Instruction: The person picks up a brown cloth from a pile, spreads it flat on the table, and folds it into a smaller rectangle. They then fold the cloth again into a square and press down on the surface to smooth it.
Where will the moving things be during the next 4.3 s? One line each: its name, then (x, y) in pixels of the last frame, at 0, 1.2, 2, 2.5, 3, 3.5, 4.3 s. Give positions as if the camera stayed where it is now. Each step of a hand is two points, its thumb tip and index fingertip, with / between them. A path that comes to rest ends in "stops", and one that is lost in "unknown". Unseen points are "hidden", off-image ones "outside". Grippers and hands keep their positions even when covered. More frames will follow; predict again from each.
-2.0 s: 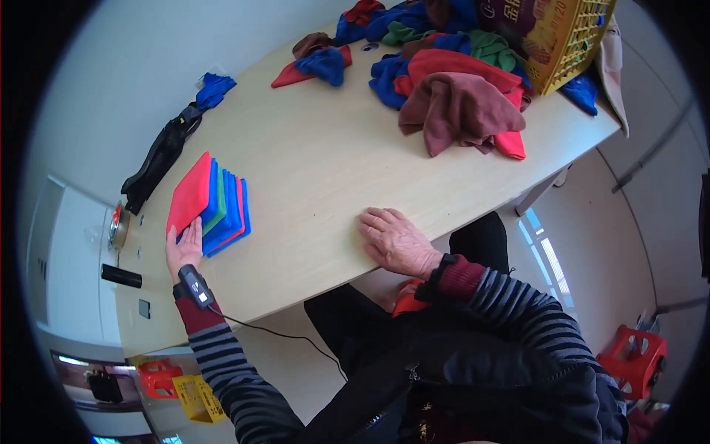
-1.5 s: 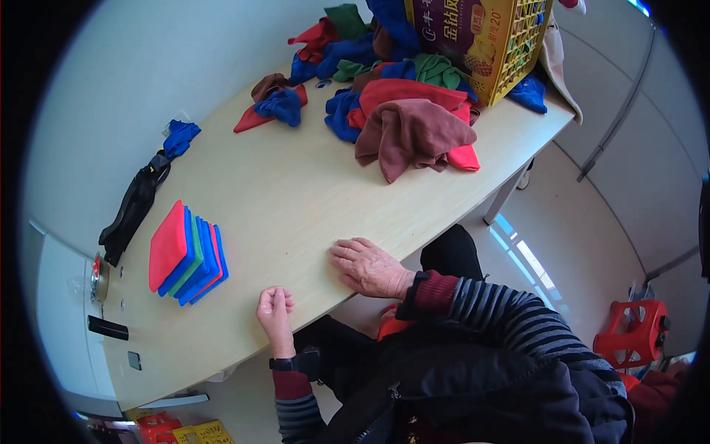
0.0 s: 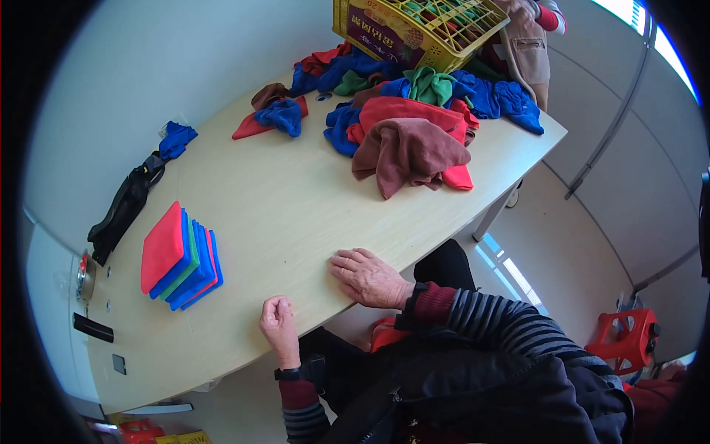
right hand: (344, 285)/(334, 267) (348, 283)/(337, 265) (349, 284)/(338, 264) (350, 285)/(341, 266) (350, 285)/(340, 266) (352, 288)/(341, 269) (419, 128)/(421, 114)

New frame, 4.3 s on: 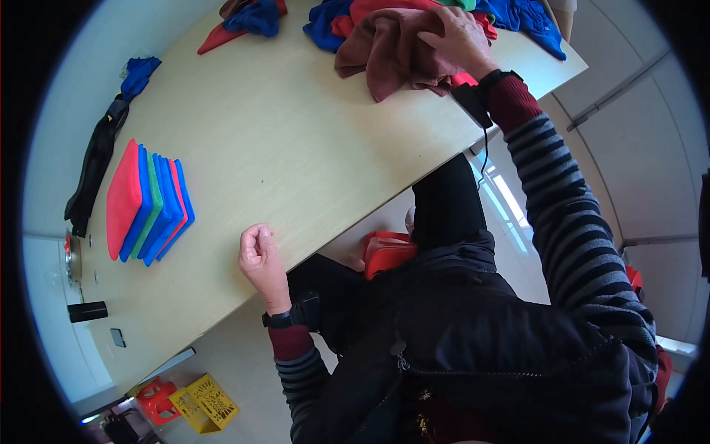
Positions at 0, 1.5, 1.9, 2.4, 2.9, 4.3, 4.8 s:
brown cloth: (397, 50) (314, 166) (305, 164) (262, 162) (302, 216) (325, 166) (327, 161)
left hand: (264, 228)/(267, 227) (297, 204)/(293, 191) (178, 152)/(179, 148) (69, 175)/(77, 150) (69, 263)/(72, 229) (279, 179)/(268, 151) (274, 134)/(256, 116)
right hand: (427, 22)/(430, 7) (392, 145)/(380, 129) (391, 101)/(385, 98) outside outside (417, 186)/(405, 183) (414, 171)/(409, 173)

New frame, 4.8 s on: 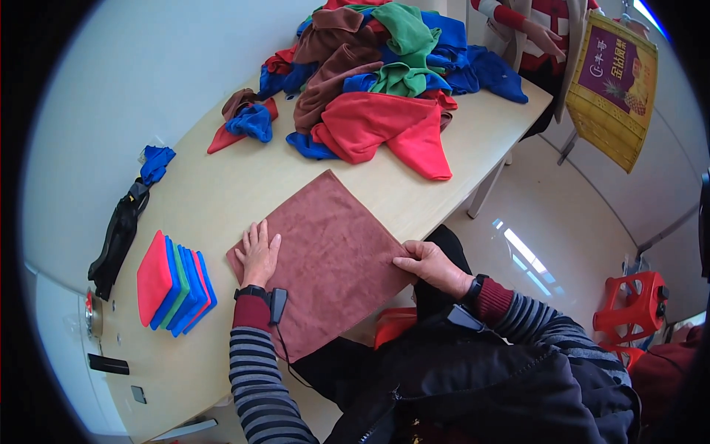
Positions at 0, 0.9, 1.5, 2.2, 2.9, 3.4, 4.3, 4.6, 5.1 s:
brown cloth: (324, 260) (322, 242) (313, 270) (329, 254) (308, 270) (307, 271) (304, 278) (307, 285) (327, 287)
left hand: (280, 238)/(264, 222) (353, 255)/(340, 225) (371, 249)/(371, 248) (312, 217)/(309, 224) (360, 251)/(362, 243) (366, 253)/(367, 248) (371, 295)/(372, 294) (349, 337)/(346, 335) (364, 338)/(357, 336)
right hand: (393, 260)/(391, 262) (395, 236)/(396, 242) (385, 246)/(377, 236) (377, 248)/(372, 245) (372, 246)/(369, 242) (373, 249)/(369, 246) (399, 238)/(392, 236) (409, 243)/(402, 241) (422, 241)/(412, 239)

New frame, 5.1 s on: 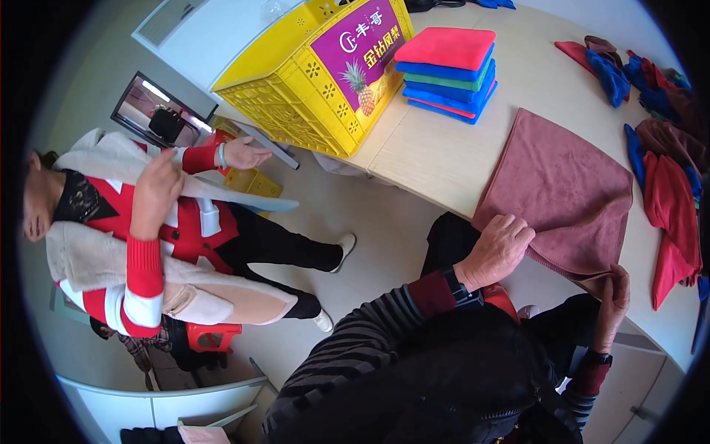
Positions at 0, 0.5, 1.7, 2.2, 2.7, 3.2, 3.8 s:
brown cloth: (560, 193) (560, 197) (543, 210) (547, 222) (540, 225) (535, 224) (533, 225)
yellow plastic crate with purple label: (316, 75) (316, 75) (331, 73) (328, 80) (335, 98) stops
left hand: (523, 246)/(530, 236) (319, 99)/(255, 96) (341, 57)/(315, 47) (334, 62)/(308, 54) (476, 267)/(475, 258) (452, 243)/(455, 237) (451, 243)/(454, 239)
right hand: (611, 277)/(613, 266) (613, 278)/(614, 267) (589, 285)/(589, 281) (592, 291)/(592, 285) (598, 285)/(599, 276) (607, 277)/(607, 266) (604, 282)/(603, 274)

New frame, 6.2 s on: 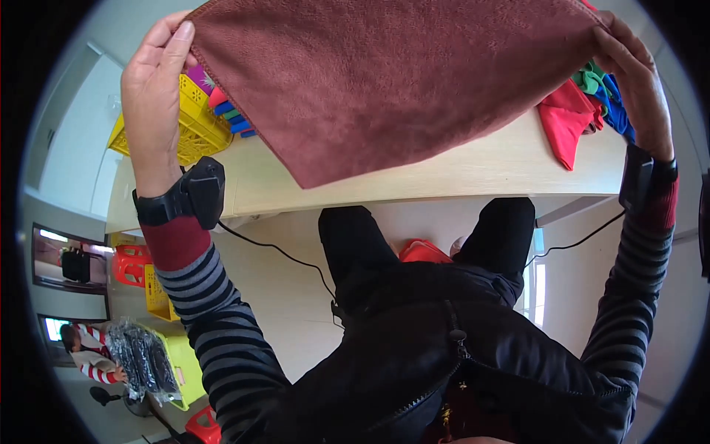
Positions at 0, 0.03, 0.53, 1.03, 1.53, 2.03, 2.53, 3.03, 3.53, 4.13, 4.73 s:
brown cloth: (383, 78) (401, 84) (300, 54) (331, 144) (329, 159) (333, 166) (342, 175) (342, 173) (347, 173) (343, 175) (356, 164)
left hand: (185, 30)/(196, 18) (206, 20)/(216, 10) (188, 58)/(191, 52) (259, 200)/(259, 193) (256, 220)/(258, 211) (253, 182)/(252, 178) (276, 120)/(278, 111) (273, 115)/(270, 119) (282, 110)/(278, 107) (371, 122)/(378, 108) (405, 123)/(401, 103)
right hand: (601, 38)/(587, 20) (610, 48)/(597, 30) outside (419, 186)/(417, 179) (416, 204)/(413, 199) (412, 123)/(414, 126) (394, 97)/(399, 103) (398, 86)/(398, 91) (395, 96)/(400, 98) (393, 128)/(397, 130) (425, 192)/(429, 195)

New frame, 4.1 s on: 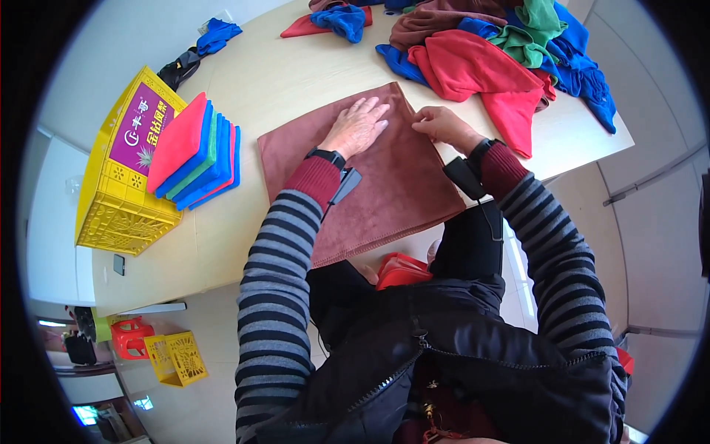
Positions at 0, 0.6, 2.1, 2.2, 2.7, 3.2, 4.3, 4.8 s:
brown cloth: (366, 186) (376, 171) (383, 182) (373, 180) (351, 183) stops
left hand: (383, 122)/(384, 104) (418, 114)/(404, 93) (387, 116)/(376, 93) (378, 126)/(371, 102) unknown
right hand: (412, 124)/(413, 125) (464, 186)/(468, 188) (469, 199)/(470, 196) (437, 192)/(438, 181) (417, 185)/(423, 153) (353, 171)/(350, 137) (361, 114)/(365, 91) (331, 212)/(329, 185)

